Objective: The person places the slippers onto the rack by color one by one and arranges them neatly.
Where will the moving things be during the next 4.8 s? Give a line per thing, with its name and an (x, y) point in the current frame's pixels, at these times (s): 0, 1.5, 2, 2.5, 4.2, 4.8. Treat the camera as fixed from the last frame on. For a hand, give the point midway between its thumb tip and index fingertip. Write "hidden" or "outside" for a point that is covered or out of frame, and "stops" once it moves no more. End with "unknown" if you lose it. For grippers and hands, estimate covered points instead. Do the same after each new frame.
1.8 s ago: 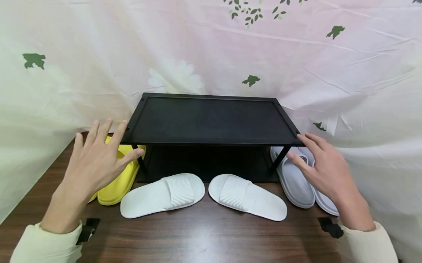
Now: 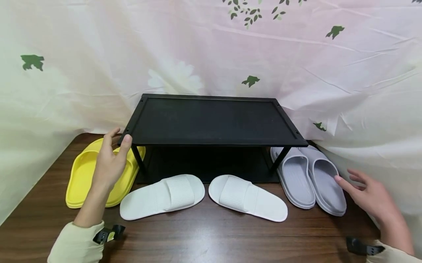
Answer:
light gray slipper: (326, 181) (326, 181) (325, 180) (324, 178) (324, 157) (324, 146)
left hand: (123, 131) (131, 137) stops
right hand: (349, 175) (346, 193) unknown

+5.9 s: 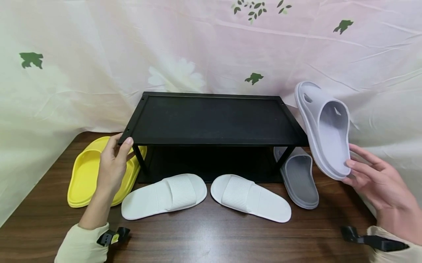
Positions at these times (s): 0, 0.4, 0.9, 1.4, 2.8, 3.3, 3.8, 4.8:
light gray slipper: (326, 131) (316, 124) (297, 119) (275, 115) (251, 116) stops
right hand: (355, 155) (344, 148) (327, 140) (302, 133) (275, 125) (274, 124) (274, 125) (301, 136)

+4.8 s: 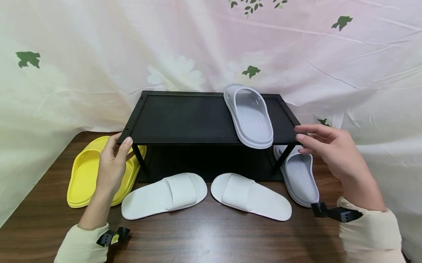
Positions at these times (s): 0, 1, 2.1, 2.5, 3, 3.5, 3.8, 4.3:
right hand: (301, 134) (328, 157) (323, 173) (321, 177) (318, 179) (320, 181) (317, 182) (324, 179)

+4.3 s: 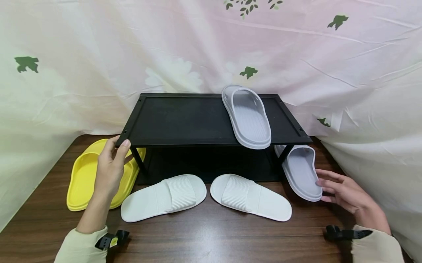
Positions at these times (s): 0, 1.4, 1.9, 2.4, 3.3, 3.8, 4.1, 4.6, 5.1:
light gray slipper: (301, 170) (321, 154) hidden hidden (328, 135) (322, 128) (320, 124) (310, 119) (299, 115)
right hand: (323, 178) (345, 168) unknown

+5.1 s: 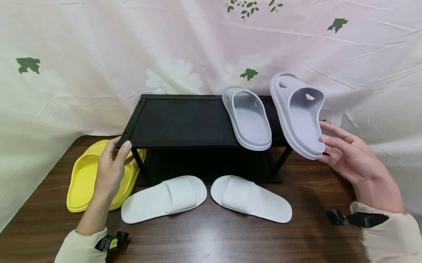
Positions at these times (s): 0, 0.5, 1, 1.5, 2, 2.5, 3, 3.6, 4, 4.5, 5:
light gray slipper: (299, 116) (288, 113) (274, 109) (265, 107) (253, 105) (241, 105) (234, 105) (224, 105) (219, 105) (212, 108) (206, 109)
right hand: (326, 130) (316, 126) (302, 121) (291, 118) (280, 117) (267, 116) (259, 116) (249, 116) (242, 113) (236, 113) (230, 113)

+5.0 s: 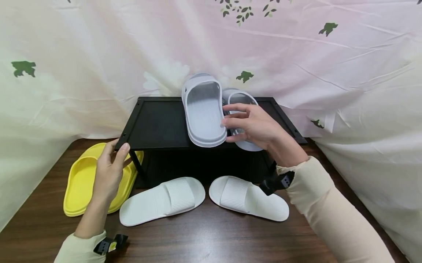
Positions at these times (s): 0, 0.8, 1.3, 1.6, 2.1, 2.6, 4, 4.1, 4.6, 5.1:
light gray slipper: (204, 110) (202, 115) (202, 117) (202, 118) stops
right hand: (226, 114) (220, 117) (219, 118) (219, 121) (221, 123) (223, 121) (270, 135) (275, 136) (291, 145) (295, 159)

